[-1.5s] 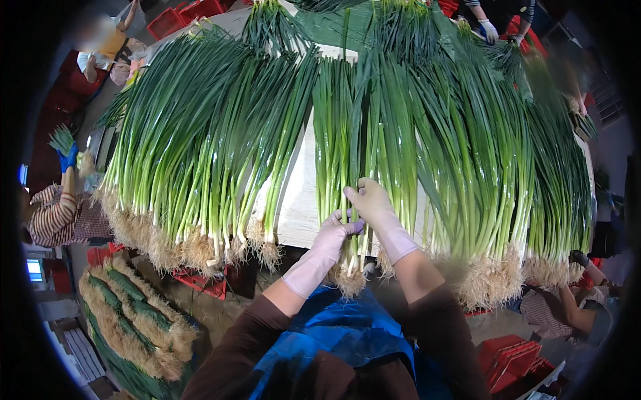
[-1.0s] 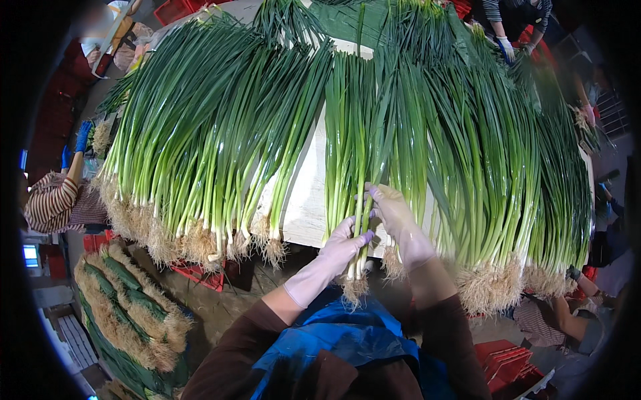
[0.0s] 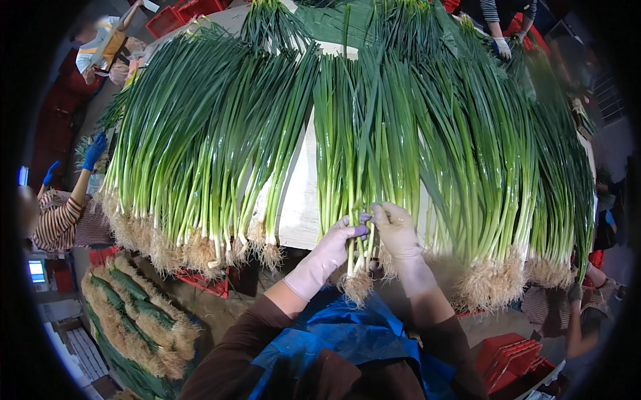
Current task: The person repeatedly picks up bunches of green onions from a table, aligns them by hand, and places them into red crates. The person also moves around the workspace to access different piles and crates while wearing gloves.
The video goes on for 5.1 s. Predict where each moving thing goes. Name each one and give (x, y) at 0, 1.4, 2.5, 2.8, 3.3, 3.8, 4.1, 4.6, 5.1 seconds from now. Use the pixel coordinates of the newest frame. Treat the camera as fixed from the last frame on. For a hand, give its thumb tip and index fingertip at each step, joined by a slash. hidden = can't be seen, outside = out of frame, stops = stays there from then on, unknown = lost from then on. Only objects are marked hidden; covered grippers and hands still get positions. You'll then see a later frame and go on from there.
small bunch of green onions: (359, 170) (352, 165) (343, 164) (338, 163) (330, 163) (329, 158) hidden hidden hidden
peeled onion leaf: (369, 145) (379, 225) hidden hidden hidden hidden hidden hidden hidden
thin short green onion: hidden hidden hidden (357, 200) (347, 202) (409, 224) (525, 279) outside outside
left hand: (364, 229)/(368, 218) (359, 211)/(355, 207) (348, 215)/(349, 202) (344, 213)/(350, 207) (335, 208)/(343, 207) (339, 197)/(335, 199) (340, 190)/(347, 191) (441, 264)/(439, 253) (468, 329)/(467, 315)
right hand: (376, 207)/(373, 206) (383, 286)/(374, 287) (415, 297)/(404, 287) (339, 236)/(342, 236) (332, 242)/(341, 244) (423, 270)/(405, 264) (503, 328)/(494, 312) outside outside

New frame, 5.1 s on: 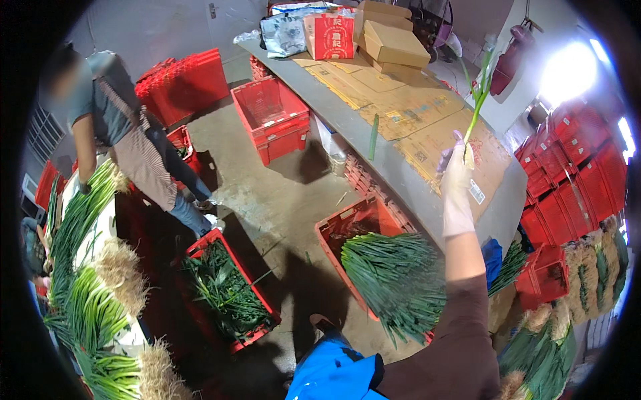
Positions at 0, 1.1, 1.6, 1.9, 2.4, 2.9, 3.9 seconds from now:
thin short green onion: (477, 108) (432, 157) (432, 157) hidden hidden hidden hidden
short green leaf piece: (374, 137) (365, 132) (332, 154) (223, 232) hidden hidden hidden
left hand: (211, 360)/(208, 355) (224, 379)/(217, 381) outside outside outside outside outside
right hand: (460, 140)/(455, 133) (384, 152)/(390, 150) (356, 170)/(354, 167) (264, 240)/(262, 234) outside outside outside

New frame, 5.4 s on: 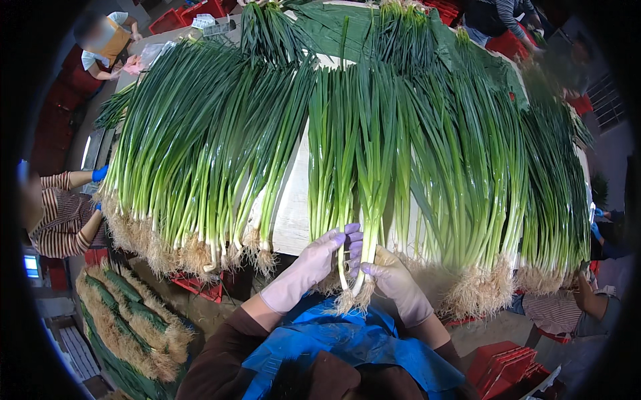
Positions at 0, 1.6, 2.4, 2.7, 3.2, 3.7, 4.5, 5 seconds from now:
handful of green onions: (369, 185) (346, 189) (329, 192) (312, 193) (325, 194) (319, 197) (340, 183) (329, 167)
peeled onion leaf: hidden hidden (364, 190) (380, 207) hidden hidden hidden hidden
single long green onion: hidden hidden hidden hidden hidden (355, 163) (324, 196) (343, 202)
left hand: (343, 235)/(358, 229) (354, 254)/(356, 244) (334, 223)/(340, 232) (313, 231)/(311, 233) (331, 263)/(330, 250) (326, 258)/(335, 252) (340, 235)/(350, 228) (332, 182)/(340, 187)
right hand: (363, 266)/(357, 249) (350, 271)/(342, 270) (356, 223)/(348, 220) (390, 243)/(379, 243) (335, 218)/(336, 216) (339, 194)/(338, 189) (334, 264)/(336, 255) (360, 298)/(360, 283)

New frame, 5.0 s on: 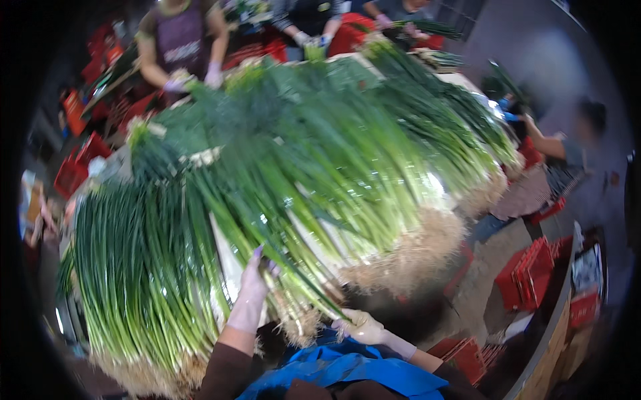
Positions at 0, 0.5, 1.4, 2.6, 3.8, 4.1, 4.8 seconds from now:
handful of green onions: (250, 240) hidden hidden (260, 252) (264, 245) (277, 244) (279, 243)
single long green onion: (275, 260) (482, 234) (518, 374) hidden hidden hidden hidden
left hand: (260, 250)/(269, 250) (250, 239)/(256, 237) (260, 244)/(249, 240) (278, 286)/(250, 281) (290, 276)/(290, 280) (303, 281)/(301, 275) (304, 280)/(306, 272)
right hand: (340, 322)/(332, 312) (463, 343)/(466, 325) (519, 368)/(515, 367) (446, 288)/(441, 292) (318, 287)/(323, 284) (313, 288)/(313, 280) (317, 261)/(310, 265)

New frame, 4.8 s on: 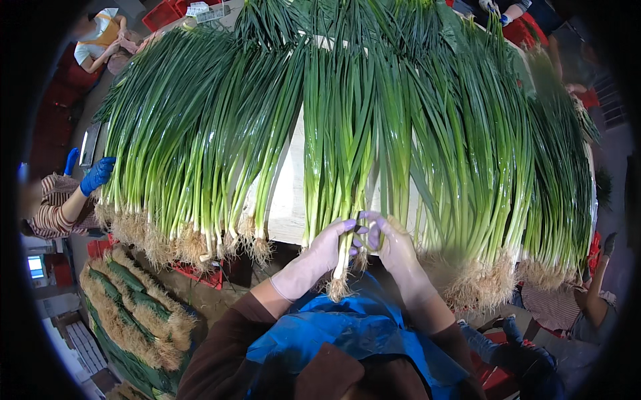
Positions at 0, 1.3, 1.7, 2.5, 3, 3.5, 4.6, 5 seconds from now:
handful of green onions: (353, 175) (376, 195) (374, 185) (373, 164) (314, 185) (281, 187) (288, 171) (293, 169)
peeled onion leaf: hidden (398, 174) (412, 199) (524, 295) hidden hidden hidden hidden
left hand: (353, 227)/(359, 219) (378, 254)/(374, 254) (380, 245)/(388, 239) (375, 200)/(382, 197) (303, 252)/(318, 243) (264, 240)/(292, 236) (290, 269)/(284, 246) (283, 280)/(278, 256)
right hand: (380, 220)/(370, 218) (384, 208)/(378, 206) (400, 243)/(385, 238) (498, 316)/(503, 311) (435, 316)/(430, 315) (326, 239)/(325, 224) (293, 196)/(297, 184) (311, 156)/(304, 162)

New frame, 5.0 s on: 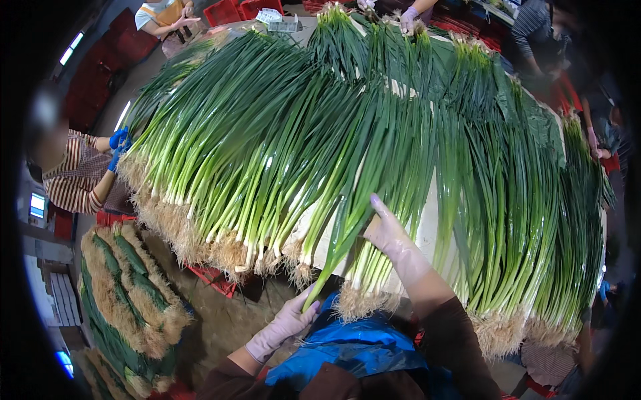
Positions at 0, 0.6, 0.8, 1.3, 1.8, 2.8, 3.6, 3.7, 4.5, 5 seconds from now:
handful of green onions: (359, 205) (337, 179) (354, 180) (349, 174) (347, 181) stops
few green onions: hidden (449, 200) (449, 200) (446, 212) (444, 222) (421, 218) (424, 221) (424, 218) (403, 213) (322, 187)
peeled onion leaf: hidden hidden hidden hidden hidden hidden (450, 233) (453, 243) (501, 360) hidden
left hand: (319, 306)/(319, 283) (324, 230)/(312, 202) (333, 238)/(322, 209) (327, 227)/(325, 197) (423, 259)/(426, 254) (396, 290)/(399, 288) (404, 272)/(411, 265) (411, 273)/(416, 271) (370, 271)/(371, 262) (303, 248)/(297, 239)
right hand: (374, 195)/(361, 198) (397, 189)/(405, 177) (436, 240)/(441, 229) (424, 269)/(439, 260) (423, 273)/(424, 263) (414, 228)/(418, 224) (435, 275)/(426, 267) (440, 291)/(429, 285) (521, 360)/(529, 355) (426, 282)/(446, 266)

